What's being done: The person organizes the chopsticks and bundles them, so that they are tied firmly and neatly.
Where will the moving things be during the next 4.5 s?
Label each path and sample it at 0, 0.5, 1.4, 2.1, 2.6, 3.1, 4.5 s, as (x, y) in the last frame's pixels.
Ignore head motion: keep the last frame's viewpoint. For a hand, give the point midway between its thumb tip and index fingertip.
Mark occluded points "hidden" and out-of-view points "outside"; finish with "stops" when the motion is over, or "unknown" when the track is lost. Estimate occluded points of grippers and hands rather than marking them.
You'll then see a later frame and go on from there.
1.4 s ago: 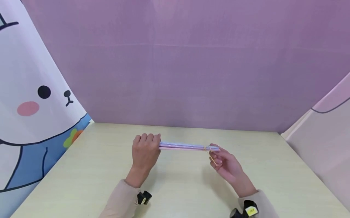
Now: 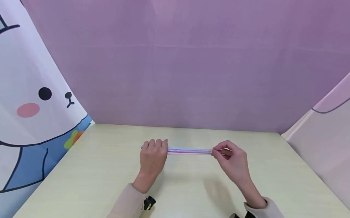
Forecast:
bundle of pastel chopsticks: (185, 151) (183, 150) (184, 151) (187, 155) (185, 153) (186, 156) (192, 160)
yellow rubber band: (212, 152) (213, 150) (214, 153) (213, 156) (212, 155) (210, 158) (206, 162)
left hand: (161, 145) (161, 143) (162, 142) (164, 146) (163, 145) (165, 148) (168, 150)
right hand: (213, 152) (215, 154) (213, 154) (208, 157) (210, 156) (207, 159) (197, 162)

